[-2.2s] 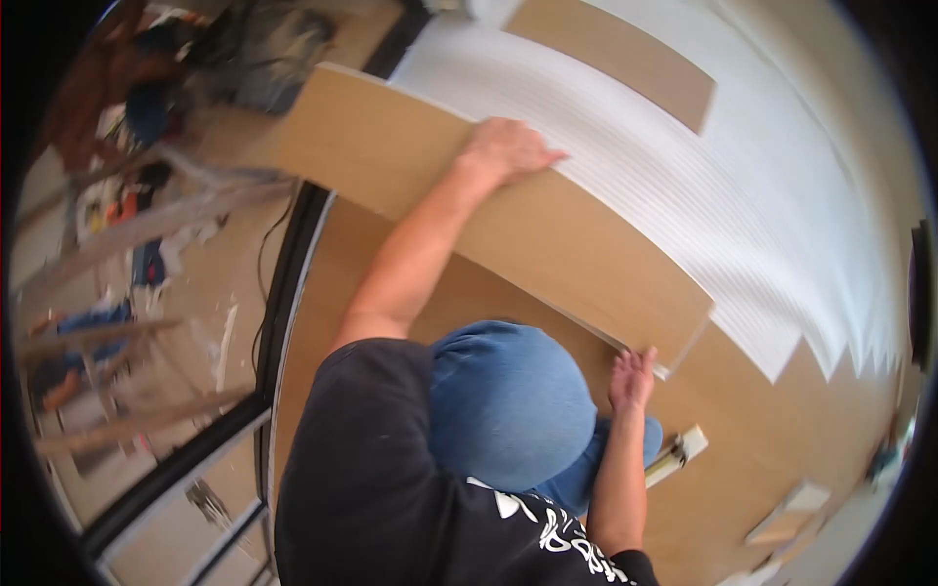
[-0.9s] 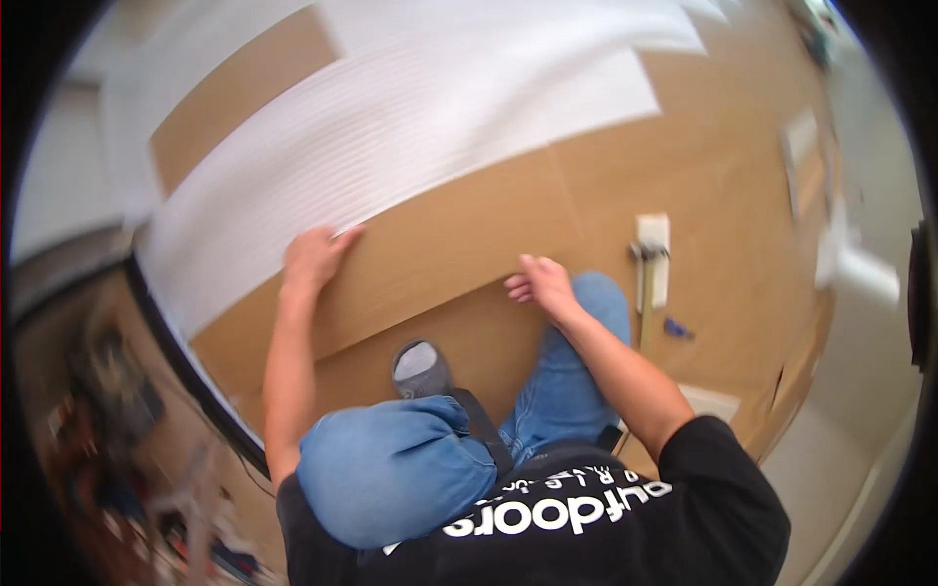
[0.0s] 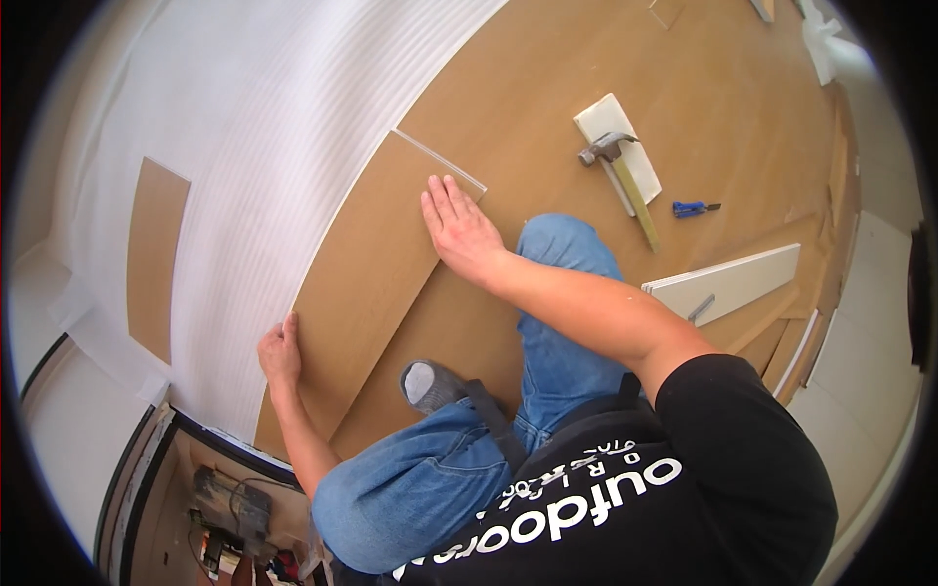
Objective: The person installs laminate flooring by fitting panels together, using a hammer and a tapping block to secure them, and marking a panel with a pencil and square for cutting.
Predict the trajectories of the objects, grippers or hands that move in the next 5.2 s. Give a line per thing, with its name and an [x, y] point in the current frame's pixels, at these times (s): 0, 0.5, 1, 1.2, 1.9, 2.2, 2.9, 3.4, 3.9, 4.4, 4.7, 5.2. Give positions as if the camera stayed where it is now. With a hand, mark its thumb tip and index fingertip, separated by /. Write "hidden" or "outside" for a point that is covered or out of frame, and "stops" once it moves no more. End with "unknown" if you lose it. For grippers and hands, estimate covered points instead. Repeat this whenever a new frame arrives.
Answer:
long laminate floor panel: [349, 278] [353, 279] [353, 278] [353, 280] [353, 284] [350, 288] [346, 319] [323, 355] [320, 344] [310, 380] stops
left hand: [292, 313]/[289, 343] [292, 307]/[288, 340] [290, 310]/[287, 340] [291, 308]/[289, 340] [291, 309]/[288, 345] [289, 311]/[287, 340] [302, 275]/[296, 292] [257, 408]/[252, 412] [261, 419]/[247, 429] [290, 436]/[275, 450] stops
right hand: [445, 225]/[431, 195] [444, 223]/[431, 192] [439, 229]/[426, 197] [442, 227]/[429, 194] [442, 222]/[429, 192] [439, 224]/[426, 192] [466, 218]/[441, 168] [472, 203]/[441, 159] [479, 176]/[452, 135] [307, 328]/[280, 316] [290, 340]/[290, 313] [278, 349]/[294, 319]

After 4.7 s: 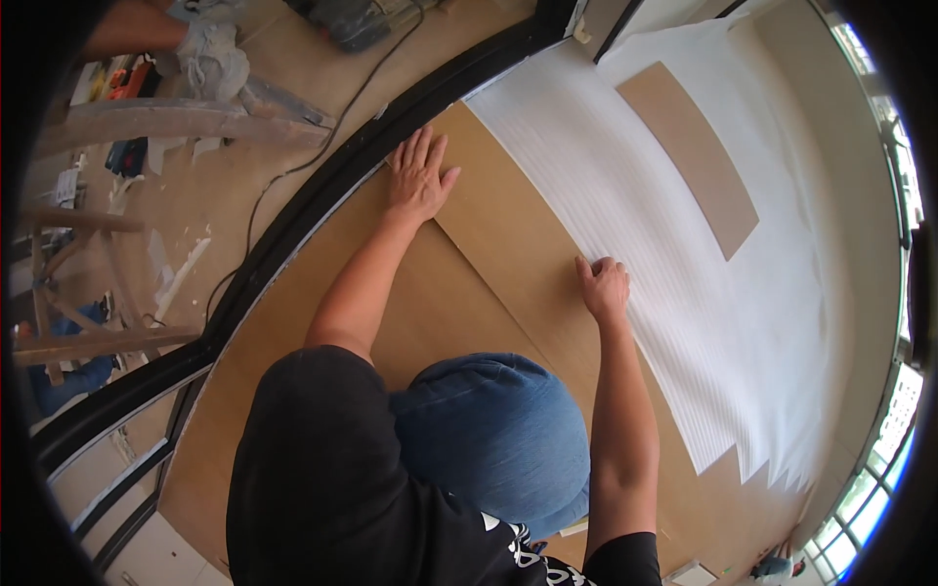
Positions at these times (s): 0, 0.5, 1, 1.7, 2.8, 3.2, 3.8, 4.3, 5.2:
long laminate floor panel: [535, 264] [537, 269] [536, 271] [538, 269] [532, 279] [562, 317] [528, 417] [495, 306] [487, 311]
left hand: [455, 168]/[443, 135] [463, 164]/[445, 132] [468, 170]/[442, 136] [476, 165]/[454, 132] [474, 178]/[450, 145] [526, 194]/[514, 163] [519, 302]/[487, 290] [456, 194]/[423, 197] [427, 216]/[392, 222]
right hand: [578, 262]/[595, 272] [585, 253]/[593, 277] [584, 255]/[593, 281] [588, 253]/[596, 279] [584, 263]/[594, 288] [608, 302]/[612, 322] [549, 382]/[564, 375] [663, 436]/[652, 442] [684, 413]/[666, 414]

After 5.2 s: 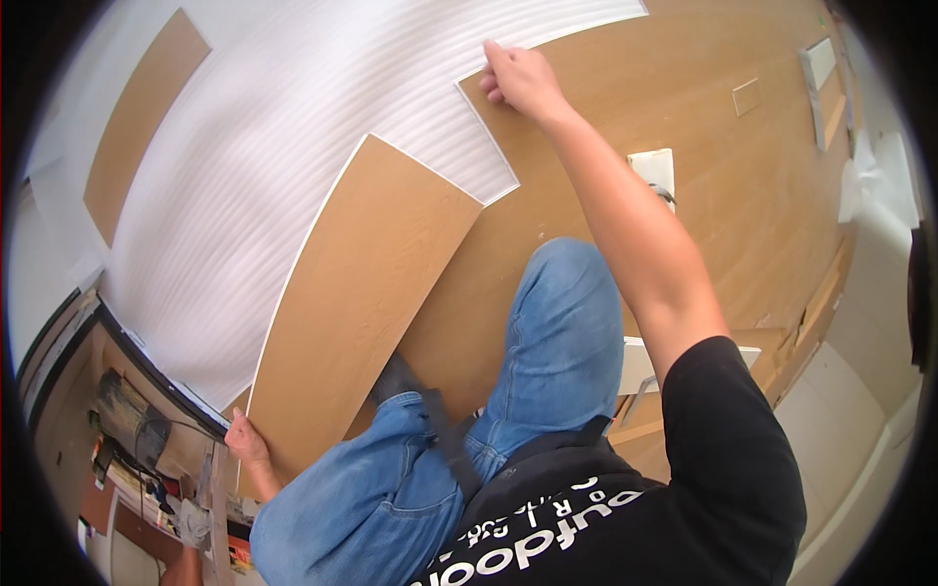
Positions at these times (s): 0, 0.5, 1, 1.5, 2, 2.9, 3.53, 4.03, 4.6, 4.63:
long laminate floor panel: [340, 308] [332, 302] [324, 256] [334, 242] [332, 243] [285, 284] [239, 346] [242, 337] [250, 329] [251, 329]
left hand: [237, 407]/[250, 424] [204, 371]/[214, 388] [189, 335]/[195, 357] [183, 325]/[188, 350] [176, 318]/[181, 343] [201, 302]/[207, 326] [211, 268]/[227, 284] [214, 264]/[232, 278] [220, 257]/[236, 273] [220, 257]/[236, 273]
right hand: [486, 51]/[488, 79] [489, 191]/[479, 194] [469, 194]/[459, 221] [480, 191]/[467, 222] [481, 190]/[467, 219] [473, 193]/[472, 229] [246, 255]/[261, 229] [250, 247]/[283, 227] [256, 243]/[275, 225] [256, 243]/[272, 226]

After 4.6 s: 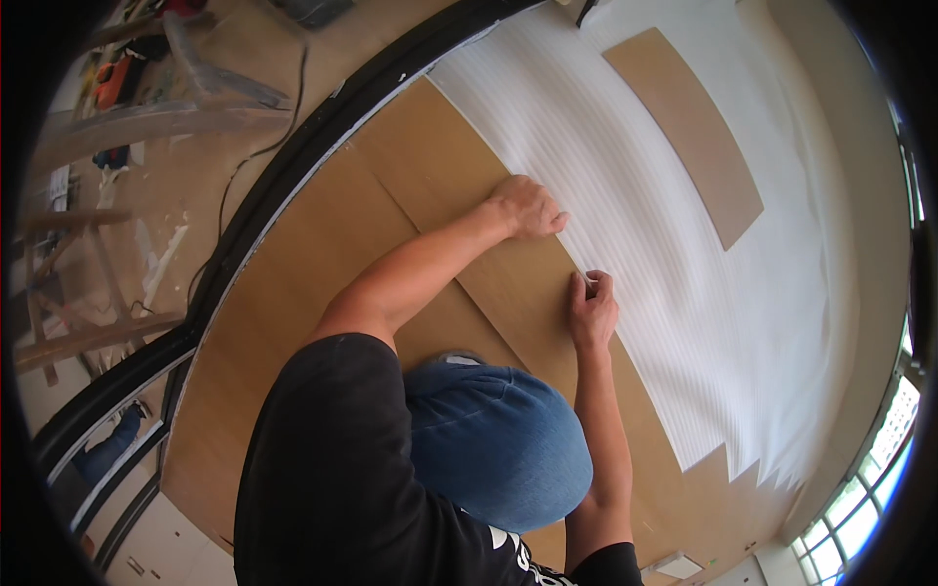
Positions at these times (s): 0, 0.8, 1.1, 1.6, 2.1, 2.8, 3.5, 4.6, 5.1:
long laminate floor panel: [520, 278] [523, 284] [511, 272] [536, 318] [537, 322] [545, 305] stops
claw hammer: [563, 508] [563, 508] [563, 508] [563, 508] [563, 508] [564, 504] [674, 490] [670, 375] [667, 378]
left hand: [564, 218]/[536, 222] [489, 152]/[463, 110] [481, 149]/[454, 107] [528, 242]/[554, 216] [534, 286]/[577, 269] [538, 278]/[576, 255] [543, 278]/[582, 252] [538, 275]/[577, 254] [540, 277]/[576, 256]
right hand: [579, 274]/[585, 284] [582, 281]/[587, 282] [574, 283]/[580, 277] [562, 284]/[567, 280] [578, 353]/[600, 344] [550, 500]/[555, 508] [648, 506]/[662, 502] [698, 408]/[697, 401] [697, 411]/[695, 404]

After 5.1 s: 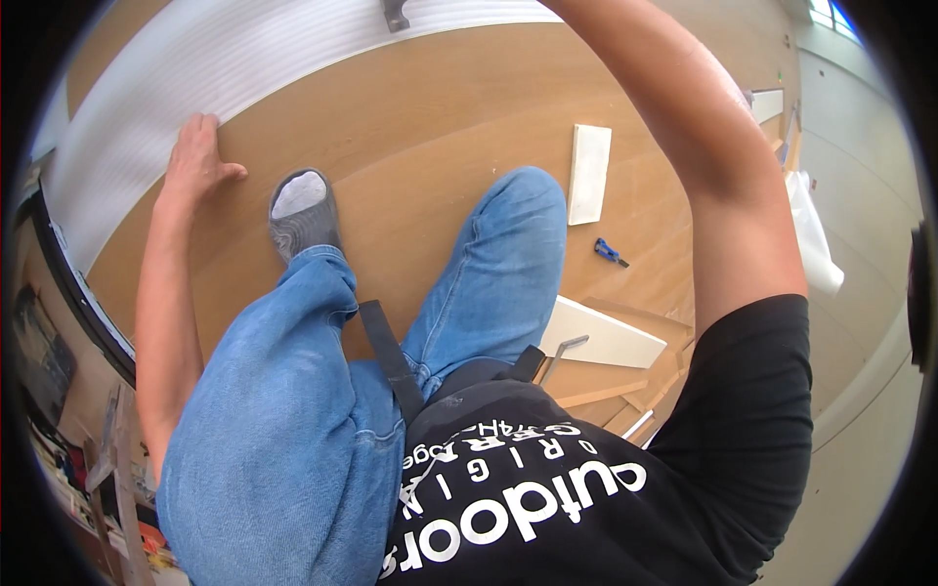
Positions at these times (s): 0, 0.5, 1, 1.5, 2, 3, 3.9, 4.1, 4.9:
claw hammer: [396, 13] outside [481, 101] [491, 163] [462, 147] [176, 117] [164, 116] [165, 126] [181, 109]
left hand: [232, 169]/[215, 128] [230, 173]/[210, 137] [256, 166]/[230, 122] [235, 153]/[228, 116] [170, 217]/[152, 184] [173, 228]/[151, 189] [174, 236]/[149, 188] [172, 239]/[148, 194] [177, 222]/[157, 183]
right hand: outside outside [505, 126]/[511, 108] [497, 181]/[504, 166] [473, 168]/[481, 154] [208, 101]/[201, 85] [203, 92]/[198, 78] [204, 104]/[208, 87] [220, 85]/[217, 71]

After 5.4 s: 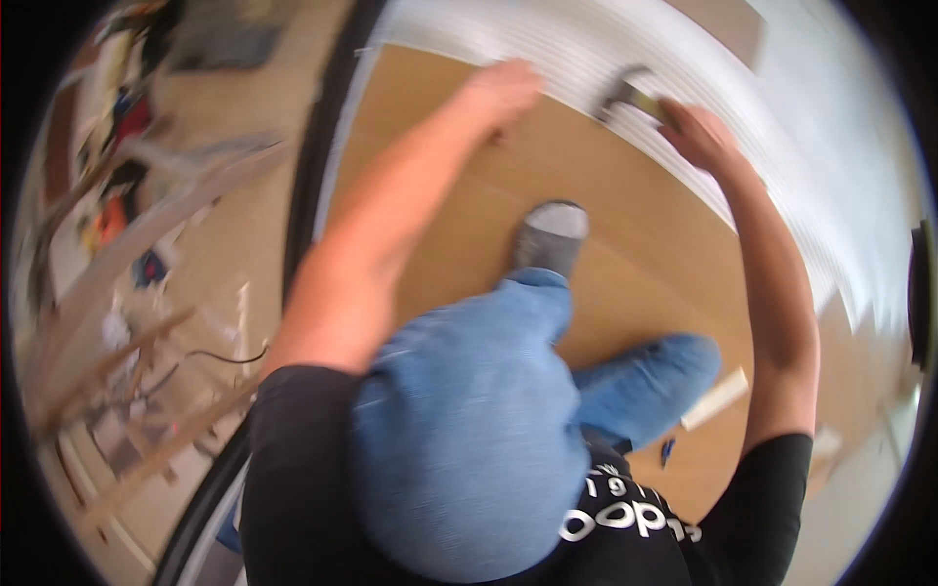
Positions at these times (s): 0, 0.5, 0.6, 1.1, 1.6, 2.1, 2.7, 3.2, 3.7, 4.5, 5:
claw hammer: [642, 100] [687, 151] [695, 153] [731, 384] [731, 351] [616, 98] [611, 102] [655, 59] [649, 50] hidden hidden
white tapping block: [715, 398] [715, 398] [715, 398] [715, 398] [751, 347] [608, 85] [599, 85] [606, 96] [599, 93] [605, 103] [599, 105]
left hand: [498, 133]/[522, 95] [487, 124]/[527, 80] [479, 123]/[523, 79] [497, 91]/[498, 68] [478, 71]/[470, 70] [528, 67]/[519, 78] [548, 79]/[518, 84] [547, 87]/[527, 88] [552, 88]/[533, 89] [538, 82]/[520, 84] [531, 79]/[520, 78]
right hand: [666, 128]/[668, 113] [714, 177]/[723, 170] [713, 183]/[722, 176] [721, 383]/[723, 393] [714, 355]/[724, 362] [634, 133]/[652, 121] [627, 128]/[638, 119] [671, 88]/[677, 78] [669, 74]/[663, 46] [672, 83]/[674, 73] [685, 76]/[684, 68]

